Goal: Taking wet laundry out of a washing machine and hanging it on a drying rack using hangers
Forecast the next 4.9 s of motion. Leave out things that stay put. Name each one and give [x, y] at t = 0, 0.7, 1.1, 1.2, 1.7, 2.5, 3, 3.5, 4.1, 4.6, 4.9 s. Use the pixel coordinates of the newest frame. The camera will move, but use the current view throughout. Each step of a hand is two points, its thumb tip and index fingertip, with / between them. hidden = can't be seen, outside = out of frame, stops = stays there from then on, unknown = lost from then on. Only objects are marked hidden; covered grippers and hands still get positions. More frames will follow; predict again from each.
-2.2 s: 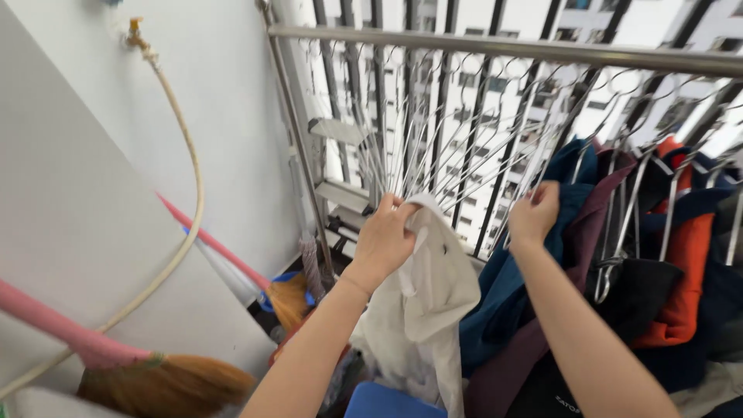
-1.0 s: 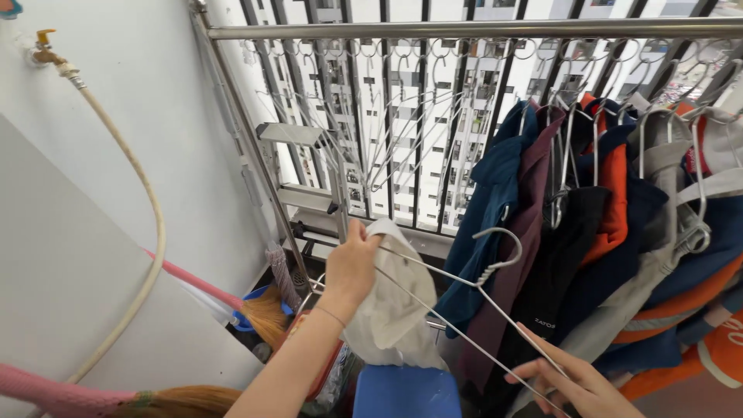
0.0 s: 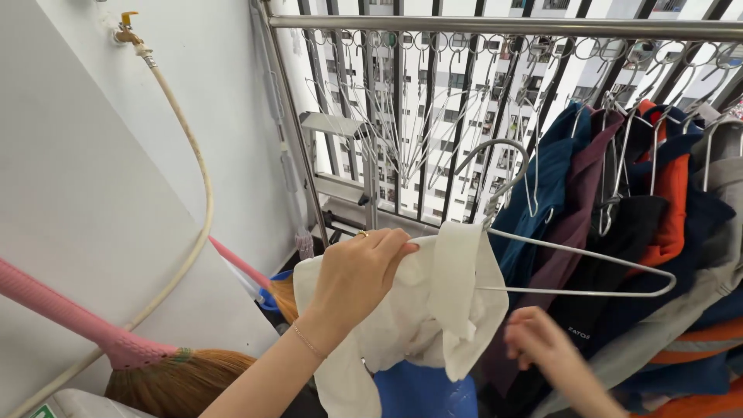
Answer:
white polo shirt: [406, 311] [415, 316] [422, 311] [435, 307] [469, 319] [503, 291] [537, 186] [524, 167] [512, 245] stops
metal wire hanger: [511, 258] [436, 247] [432, 251] [447, 257] [496, 259] [538, 228] [570, 114] [558, 90] hidden hidden hidden
left hand: [412, 244]/[395, 254] [346, 253]/[333, 258] [351, 252]/[348, 258] [376, 254]/[369, 261] [427, 257]/[409, 258] [528, 241]/[529, 241] [553, 146]/[555, 151] [546, 186]/[541, 171] [515, 241]/[526, 226] [440, 292]/[452, 277] [421, 369]/[431, 344]
right hand: [514, 328]/[508, 323] [581, 282]/[602, 307] [553, 289]/[574, 314] [496, 308]/[517, 332] [551, 291]/[535, 282] [536, 289]/[529, 278] [550, 165]/[550, 159] [533, 163]/[539, 158] [567, 241]/[570, 240] [575, 281]/[577, 282] [580, 344]/[581, 349]

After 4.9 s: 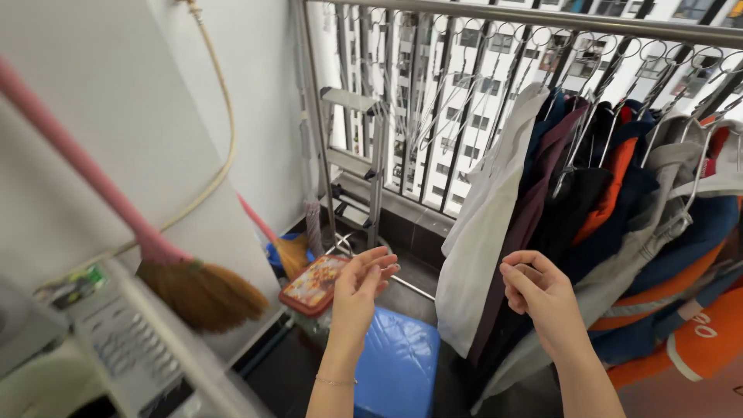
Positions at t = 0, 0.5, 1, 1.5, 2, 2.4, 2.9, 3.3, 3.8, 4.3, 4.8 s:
left hand: [377, 269]/[388, 254] [290, 382]/[306, 356] outside outside outside outside outside outside outside outside outside/[582, 397]
right hand: [504, 266]/[505, 271] [429, 342]/[431, 342] outside outside outside outside outside [234, 384]/[220, 381] outside outside outside

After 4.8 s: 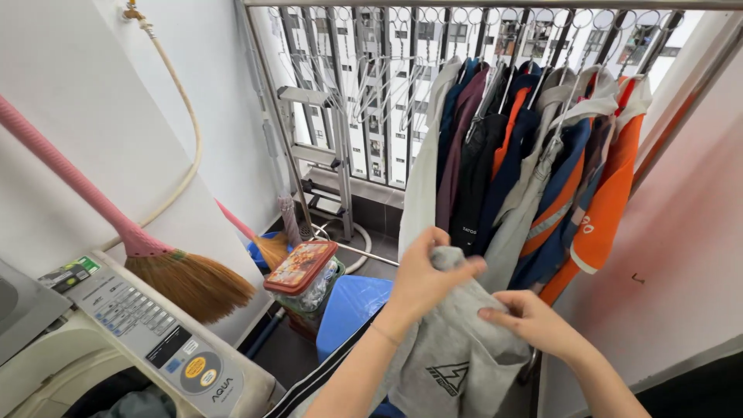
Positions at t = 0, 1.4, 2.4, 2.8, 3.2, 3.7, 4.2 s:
grey T-shirt with logo: [455, 343] [341, 201] [363, 183] [356, 191] [349, 211] [345, 221] [346, 201]
metal wire hanger: hidden hidden [408, 111] [415, 99] [427, 158] [396, 196] [370, 164]
left hand: [473, 266]/[450, 258] [331, 138]/[346, 127] [344, 128]/[357, 117] [336, 137]/[350, 125] [332, 156]/[343, 146] [331, 172]/[343, 161] [336, 157]/[351, 139]
right hand: [480, 310]/[490, 324] [412, 142]/[417, 141] [416, 99]/[422, 107] [425, 90]/[425, 89] [435, 179]/[441, 164] [427, 223]/[424, 211] [401, 198]/[392, 181]

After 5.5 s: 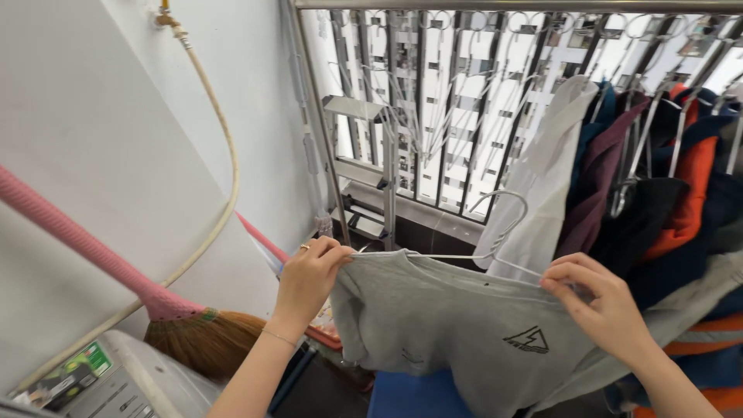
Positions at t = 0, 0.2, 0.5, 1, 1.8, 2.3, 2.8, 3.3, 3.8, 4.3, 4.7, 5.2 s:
grey T-shirt with logo: [459, 331] [462, 329] [465, 319] [516, 261] [528, 165] [517, 192] [514, 250] stops
metal wire hanger: [476, 267] [488, 265] [506, 248] [541, 176] [550, 108] [539, 129] [539, 129] hidden hidden hidden hidden hidden
left hand: [347, 255]/[350, 254] [367, 225]/[374, 219] [465, 244]/[455, 234] [513, 206]/[525, 223] [532, 187]/[526, 179] [515, 225]/[523, 213] [468, 281]/[481, 264] [376, 366]/[384, 340] outside outside outside outside
right hand: [545, 281]/[541, 289] [541, 301]/[537, 313] [524, 312]/[536, 302] [540, 225]/[543, 212] [531, 150]/[534, 144] [544, 200]/[548, 184] [560, 272]/[553, 261] [506, 326]/[495, 316] outside outside outside outside

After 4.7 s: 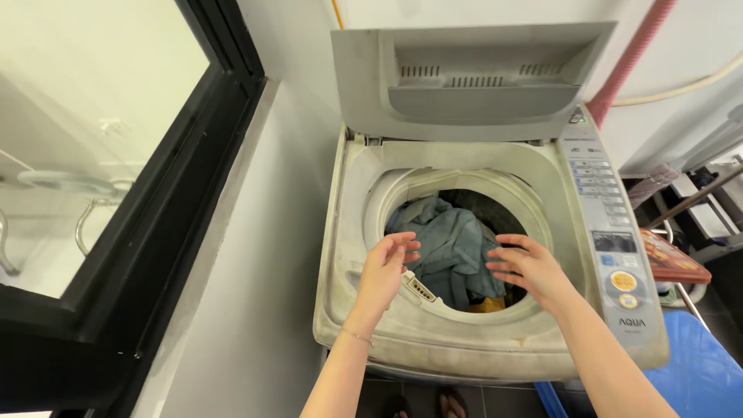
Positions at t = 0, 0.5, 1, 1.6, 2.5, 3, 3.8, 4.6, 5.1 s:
light blue jeans: [450, 246] [446, 251] [444, 260] [422, 200] [394, 156] [637, 254] outside hidden outside
left hand: [398, 250]/[415, 235] [387, 215]/[403, 206] [377, 217]/[389, 205] [449, 254]/[398, 210] [279, 94]/[293, 90] [445, 276]/[413, 293] outside/[732, 347] outside outside
right hand: [498, 251]/[498, 242] [460, 250]/[461, 247] [460, 248]/[461, 257] [426, 210]/[438, 219] [489, 207]/[485, 199] outside unknown

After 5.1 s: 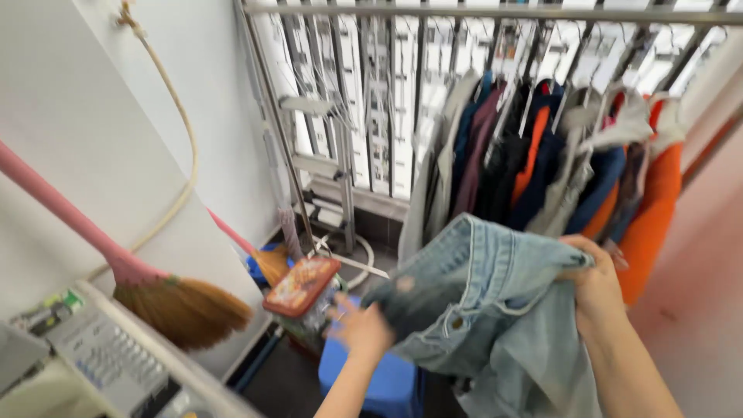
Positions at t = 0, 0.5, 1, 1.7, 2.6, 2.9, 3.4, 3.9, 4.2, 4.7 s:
light blue jeans: [499, 313] [429, 257] [357, 215] [375, 185] [382, 258] [398, 268] [436, 278] [462, 309] [459, 324] [522, 367]
metal wire hanger: hidden hidden hidden [427, 106] [475, 221] [533, 261] [517, 293] [572, 323] [580, 234] [526, 235]
left hand: [385, 329]/[384, 313] [306, 201]/[321, 194] [333, 165]/[344, 166] [353, 143]/[367, 148] [373, 187]/[386, 183] [392, 203]/[404, 194] [445, 229]/[451, 231] [438, 231]/[455, 216] [456, 257]/[475, 244] [541, 279]/[538, 257]
right hand: [554, 276]/[556, 250] [502, 241]/[493, 216] [424, 121]/[432, 104] [433, 121]/[441, 102] [486, 244]/[487, 229] [563, 308]/[555, 280] [560, 327]/[542, 306] [636, 377]/[602, 348] [575, 321]/[566, 276] [545, 299]/[541, 288]

